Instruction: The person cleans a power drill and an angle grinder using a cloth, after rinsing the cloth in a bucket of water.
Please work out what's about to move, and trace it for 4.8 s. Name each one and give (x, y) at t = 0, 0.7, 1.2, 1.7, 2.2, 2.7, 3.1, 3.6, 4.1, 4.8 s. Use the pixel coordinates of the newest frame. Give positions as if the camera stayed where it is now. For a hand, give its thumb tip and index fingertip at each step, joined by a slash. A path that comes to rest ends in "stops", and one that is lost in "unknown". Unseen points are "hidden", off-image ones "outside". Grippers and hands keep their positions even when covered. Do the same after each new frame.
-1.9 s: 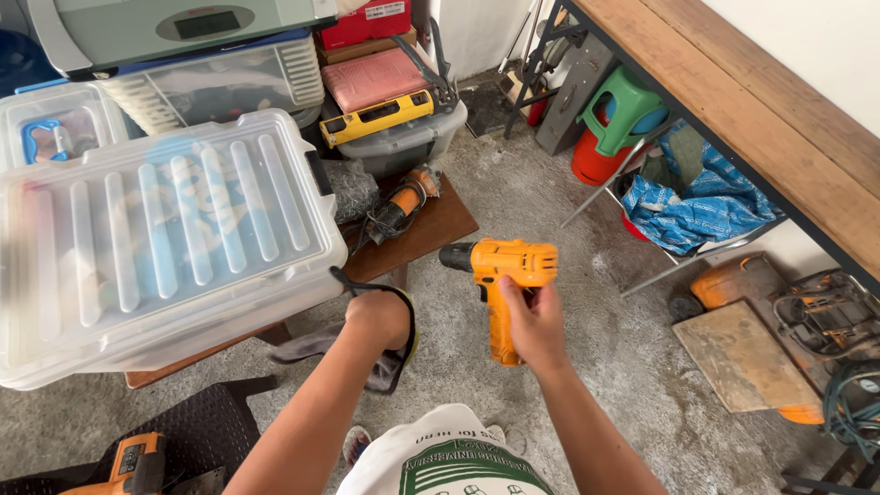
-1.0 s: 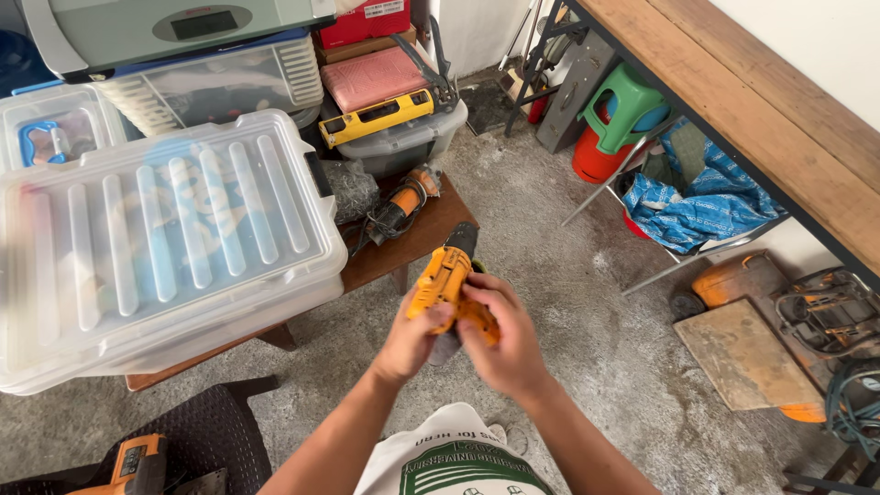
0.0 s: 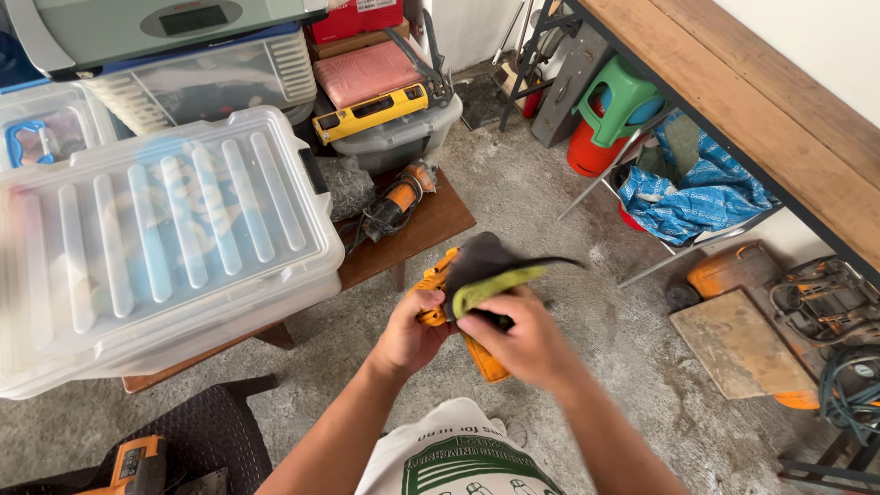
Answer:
orange cordless drill: (445, 289) (456, 265) (463, 264) (468, 255) (461, 259) (466, 251) (472, 257) (475, 262) (472, 264) (457, 269)
yellow-green and gray cloth: (492, 275) (494, 278) (500, 263) (500, 261) (496, 257) (493, 273) (505, 284) (505, 261) (498, 272) (488, 274)
left hand: (434, 293)/(468, 275) (445, 284)/(476, 260) (449, 284)/(476, 256) (482, 305)/(461, 227) (481, 306)/(450, 227) (484, 301)/(453, 220) (485, 308)/(457, 225) (485, 319)/(461, 224) (488, 318)/(462, 228) (472, 302)/(458, 238)
right hand: (471, 320)/(472, 307) (462, 304)/(474, 297) (479, 275)/(486, 276) (485, 275)/(489, 281) (485, 256)/(489, 264) (484, 268)/(489, 274) (494, 243)/(496, 251) (500, 240)/(501, 256) (485, 264)/(491, 277) (484, 283)/(481, 273)

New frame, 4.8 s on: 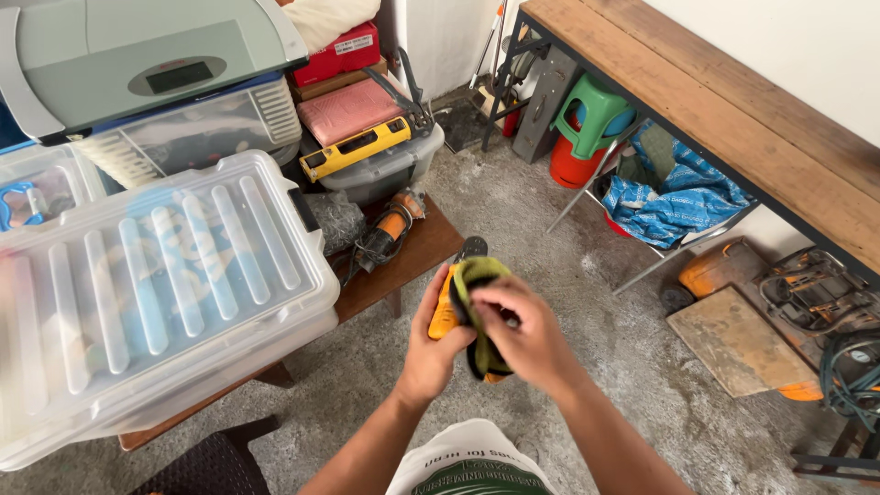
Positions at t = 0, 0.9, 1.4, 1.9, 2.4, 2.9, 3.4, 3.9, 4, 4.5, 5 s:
orange cordless drill: (451, 297) (458, 285) (450, 285) (457, 295) (468, 297) (481, 292) (477, 302) (460, 297) (462, 296) stops
yellow-green and gray cloth: (481, 300) (486, 357) (494, 347) (488, 334) (489, 332) (507, 320) (514, 305) (494, 363) (495, 364) (500, 313) (489, 334)
left hand: (469, 328)/(449, 266) (438, 325)/(446, 254) (407, 311)/(443, 246) (423, 328)/(457, 253) (448, 337)/(470, 259) (481, 320)/(461, 285) (468, 314)/(456, 291) (433, 297)/(434, 284) (437, 302)/(435, 285) (460, 313)/(443, 287) (447, 303)/(435, 279)
right hand: (479, 309)/(475, 299) (479, 338)/(478, 321) (508, 325)/(494, 304) (495, 305)/(481, 305) (500, 314)/(487, 305) (511, 298)/(500, 294) (534, 277)/(509, 278) (490, 327)/(482, 333) (482, 341)/(472, 331) (478, 316)/(488, 295) (485, 312)/(482, 306)

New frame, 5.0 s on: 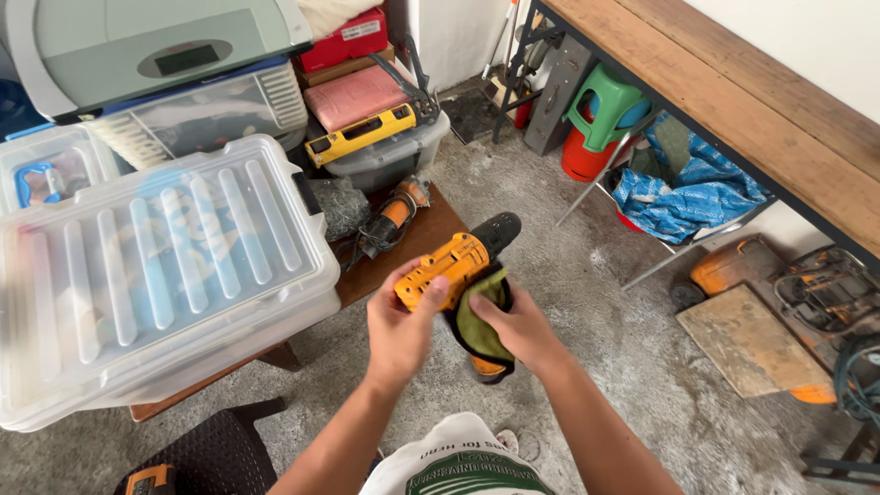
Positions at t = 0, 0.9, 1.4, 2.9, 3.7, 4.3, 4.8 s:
orange cordless drill: (454, 269) (476, 259) (433, 286) (442, 275) (426, 264) (441, 272) (506, 315)
yellow-green and gray cloth: (483, 316) (501, 290) (467, 323) (505, 276) (490, 278) (474, 314) (485, 377)
left hand: (438, 282)/(428, 260) (466, 301)/(450, 263) (409, 246)/(449, 260) (389, 247)/(436, 244) (439, 253)/(434, 253) (470, 273)/(443, 266) (477, 304)/(447, 263)
right hand: (479, 294)/(477, 289) (460, 303)/(472, 280) (446, 336)/(451, 310) (530, 301)/(512, 270) (491, 281)/(494, 262) (488, 286)/(476, 270) (535, 327)/(521, 320)

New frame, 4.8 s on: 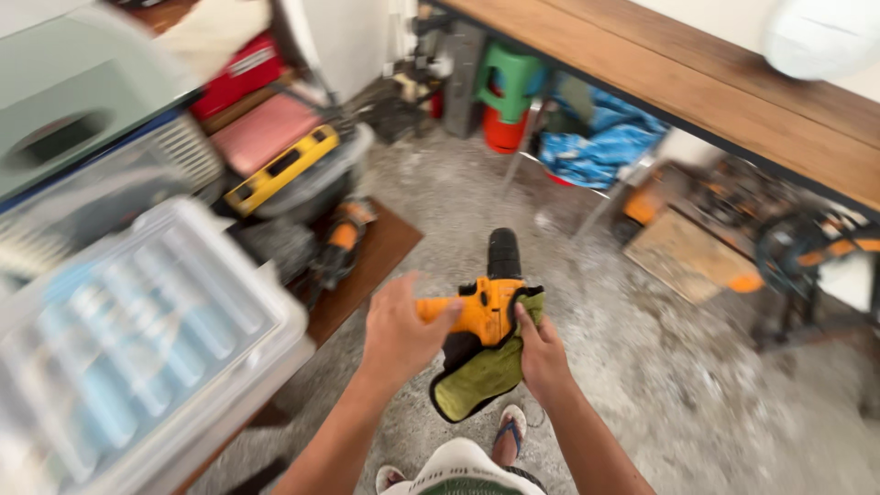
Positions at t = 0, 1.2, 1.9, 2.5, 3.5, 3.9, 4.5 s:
orange cordless drill: (487, 305) (741, 262) (865, 183) outside outside outside (877, 184)
yellow-green and gray cloth: (484, 368) (842, 286) outside outside outside outside outside
left hand: (458, 305)/(418, 273) (816, 199)/(810, 208) outside outside outside outside outside
right hand: (516, 307)/(501, 304) outside/(863, 260) outside outside outside outside outside

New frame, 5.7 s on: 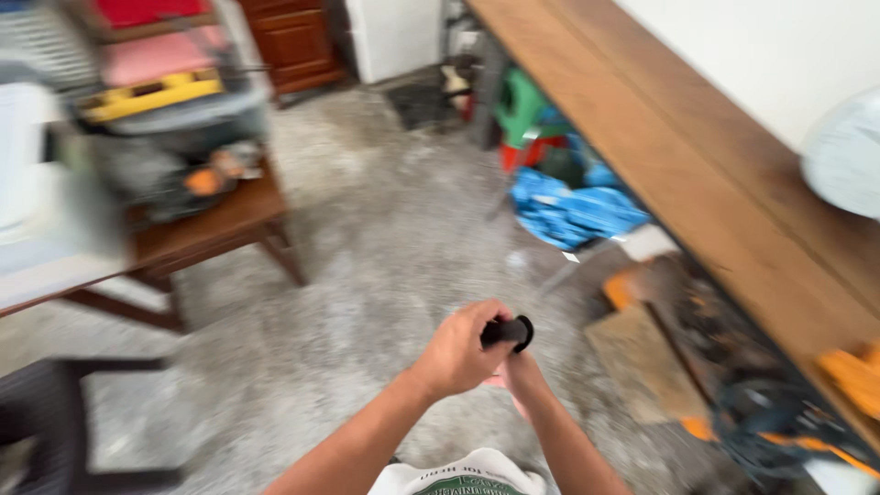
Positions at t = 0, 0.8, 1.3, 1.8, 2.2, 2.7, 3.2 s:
yellow-green and gray cloth: (509, 333) (261, 223) (259, 159) (262, 174) (242, 178) (151, 114) (89, 98)
orange and gray angle grinder: (201, 184) (201, 184) (203, 168) (211, 181) (203, 200) (141, 181) (97, 170)
left hand: (508, 341)/(505, 323) (186, 264)/(180, 260) (214, 186)/(172, 150) (204, 190)/(184, 162) (191, 204)/(173, 190) (105, 185)/(95, 154) (43, 179)/(41, 143)
right hand: (494, 341)/(485, 339) (240, 226)/(241, 224) (266, 137)/(259, 139) (264, 161)/(265, 161) (247, 162)/(249, 163) (164, 91)/(147, 95) (76, 86)/(88, 75)

